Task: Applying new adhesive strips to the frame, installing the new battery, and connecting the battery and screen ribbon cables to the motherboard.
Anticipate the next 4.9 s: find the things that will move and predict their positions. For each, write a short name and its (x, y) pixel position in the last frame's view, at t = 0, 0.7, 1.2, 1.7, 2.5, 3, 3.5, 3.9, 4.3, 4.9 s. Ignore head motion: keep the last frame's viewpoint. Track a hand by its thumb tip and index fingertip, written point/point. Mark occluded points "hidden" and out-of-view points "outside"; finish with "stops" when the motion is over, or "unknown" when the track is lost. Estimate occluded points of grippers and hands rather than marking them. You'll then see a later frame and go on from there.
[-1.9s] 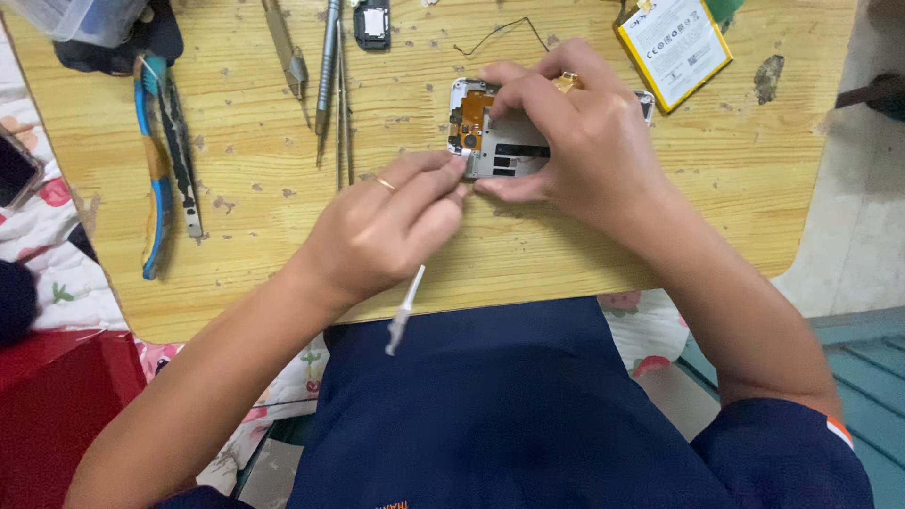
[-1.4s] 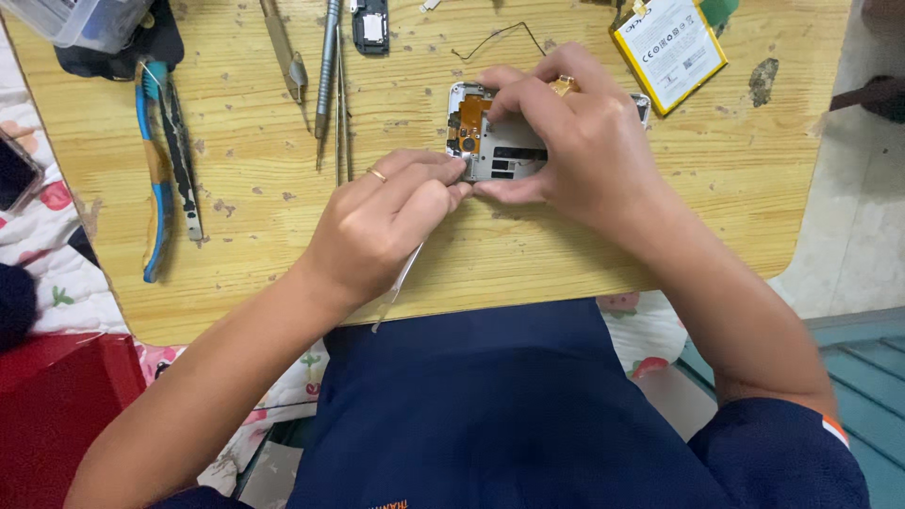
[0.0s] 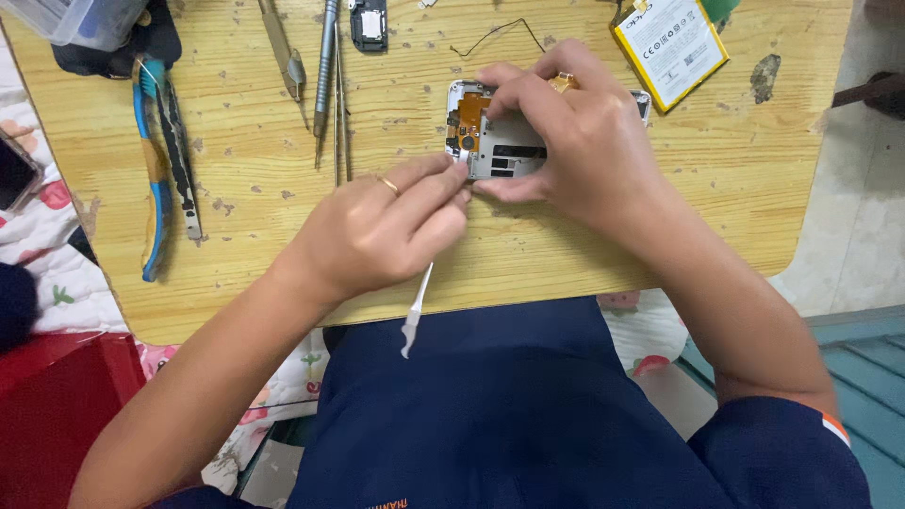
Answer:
silver metal pry tool: (426, 280) (433, 281) (404, 287) (401, 278) (422, 274) (432, 278) (450, 286) stops
left hand: (465, 187)/(437, 212) (455, 172)/(447, 200) (451, 181)/(429, 216) (449, 180)/(433, 206) (461, 181)/(448, 192) (469, 178)/(443, 201) (474, 185)/(460, 205) stops

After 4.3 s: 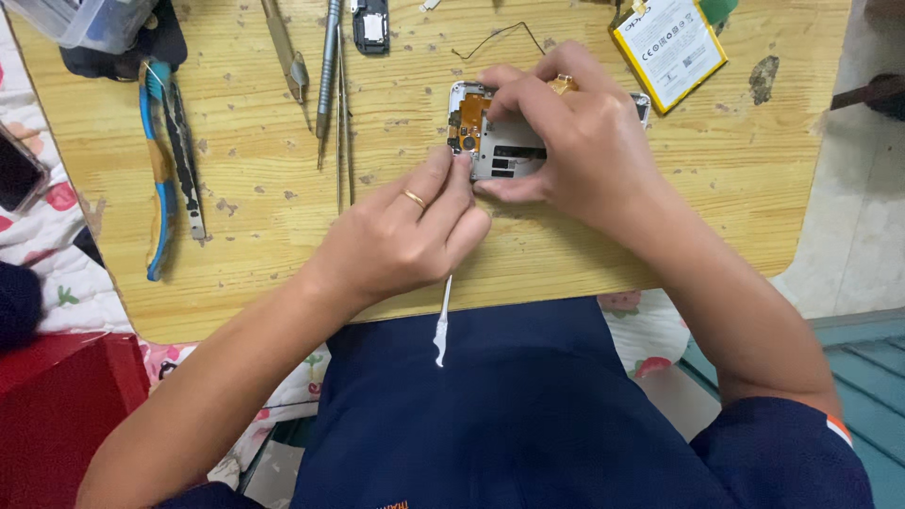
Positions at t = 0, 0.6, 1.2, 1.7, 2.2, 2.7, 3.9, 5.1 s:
phone frame with orange ribbon cable: (533, 136) (533, 135) (532, 135) (530, 134) (530, 136) (530, 135) (489, 144) (517, 152)
right hand: (482, 178)/(506, 109) (483, 177)/(503, 110) (479, 177)/(506, 108) (480, 174)/(503, 107) (477, 184)/(503, 107) (474, 181)/(505, 107) (483, 95)/(485, 99) (495, 93)/(499, 98)

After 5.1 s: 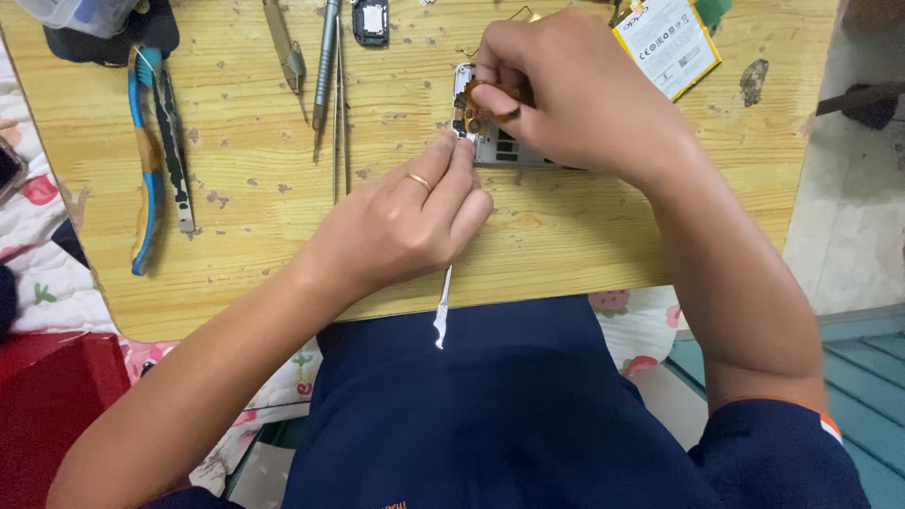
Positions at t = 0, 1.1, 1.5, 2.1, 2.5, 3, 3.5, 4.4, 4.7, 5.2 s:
silver metal pry tool: (448, 277) (451, 279) (450, 256) (434, 223) (464, 263) (221, 116) (227, 124) stops
black curved tweezers: (171, 141) (171, 141) (171, 141) (171, 141) (171, 141) (171, 141) (271, 148) (430, 160) (431, 162) (446, 158)
left hand: (478, 181)/(453, 196) (490, 198)/(463, 176) (474, 167)/(463, 171) (454, 137)/(437, 185) (477, 173)/(465, 189) (261, 171)/(218, 131) (261, 156)/(258, 134) (432, 163)/(405, 167) (440, 168)/(412, 171) (445, 164)/(411, 190)
right hand: (495, 89)/(499, 93) (479, 88)/(495, 95) (482, 87)/(500, 96) (511, 102)/(504, 105) (495, 90)/(501, 98) (497, 90)/(500, 103) (511, 98)/(502, 102) (490, 89)/(497, 98) stops

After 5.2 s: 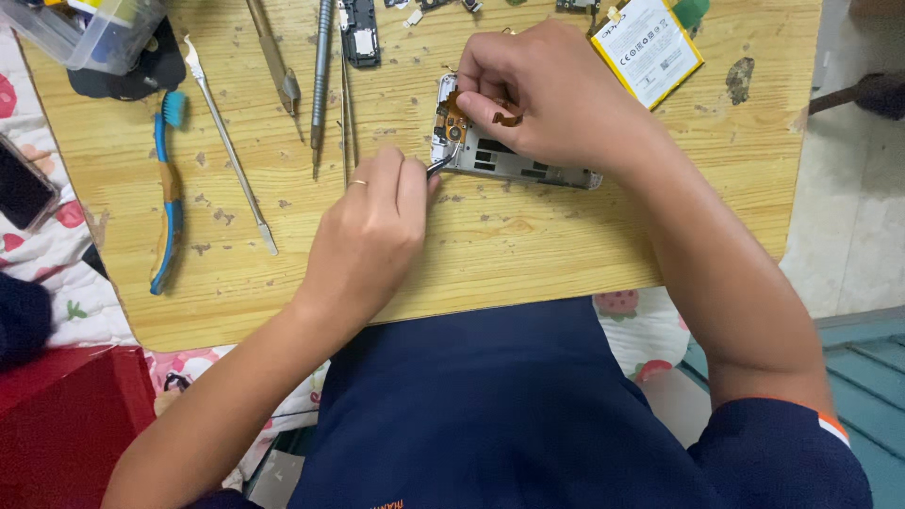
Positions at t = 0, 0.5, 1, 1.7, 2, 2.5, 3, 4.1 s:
left hand: (432, 174)/(403, 200) (434, 177)/(409, 197) (431, 175)/(408, 180) (433, 172)/(410, 194) (430, 166)/(406, 170) (429, 166)/(402, 177) (432, 157)/(404, 161) (384, 157)/(404, 185)

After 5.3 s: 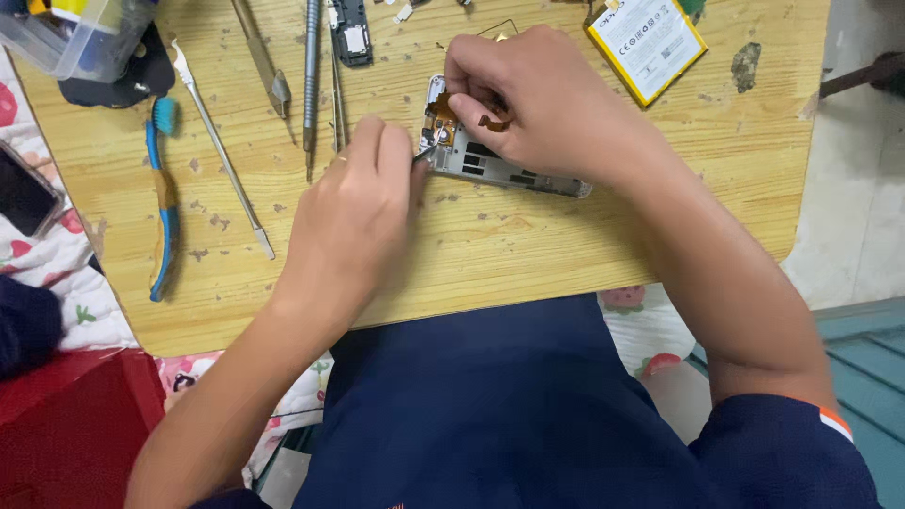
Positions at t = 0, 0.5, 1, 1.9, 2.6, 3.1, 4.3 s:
phone frame with orange ribbon cable: (499, 164) (497, 163) (489, 162) (471, 161) (469, 163) (465, 161) (491, 161)
black curved tweezers: (420, 156) (425, 145) (426, 160) (418, 163) (421, 157) (415, 177) (403, 105)
left hand: (420, 161)/(392, 171) (430, 150)/(400, 165) (438, 168)/(408, 174) (420, 173)/(403, 181) (387, 167)/(408, 190) (422, 184)/(398, 190) (395, 99)/(403, 96)
right hand: (464, 101)/(468, 100) (491, 111)/(477, 111) (477, 99)/(472, 101) (450, 92)/(457, 104) (441, 90)/(456, 100) (449, 102)/(454, 104) (470, 112)/(471, 112)

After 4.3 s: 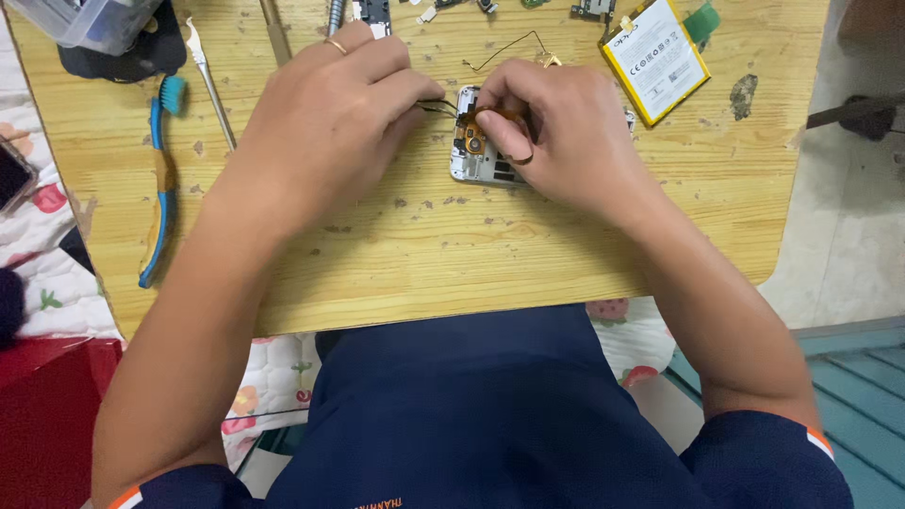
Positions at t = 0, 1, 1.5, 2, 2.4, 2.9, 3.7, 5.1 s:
phone frame with orange ribbon cable: (503, 167) (511, 174) (529, 159) (526, 159) (523, 182) (508, 209) (514, 198) (500, 197)
black curved tweezers: (423, 105) (415, 141) (398, 163) (400, 173) (397, 170) (421, 175) hidden (370, 171)
thin black antenna wire: (509, 44) (509, 44) (509, 44) (509, 44) (509, 44) (509, 44) (573, 182) (617, 79)
left hand: (416, 98)/(424, 96) (420, 141)/(400, 145) (408, 167)/(395, 157) (403, 176)/(395, 171) (398, 175)/(390, 169) (427, 183)/(410, 174) (437, 196)/(449, 213) (400, 175)/(374, 154)
right hand: (487, 117)/(488, 117) (488, 156)/(480, 117) (511, 90)/(479, 112) (488, 94)/(479, 104) (475, 119)/(496, 123) (483, 115)/(511, 120) (605, 148)/(595, 147) (643, 74)/(640, 89)

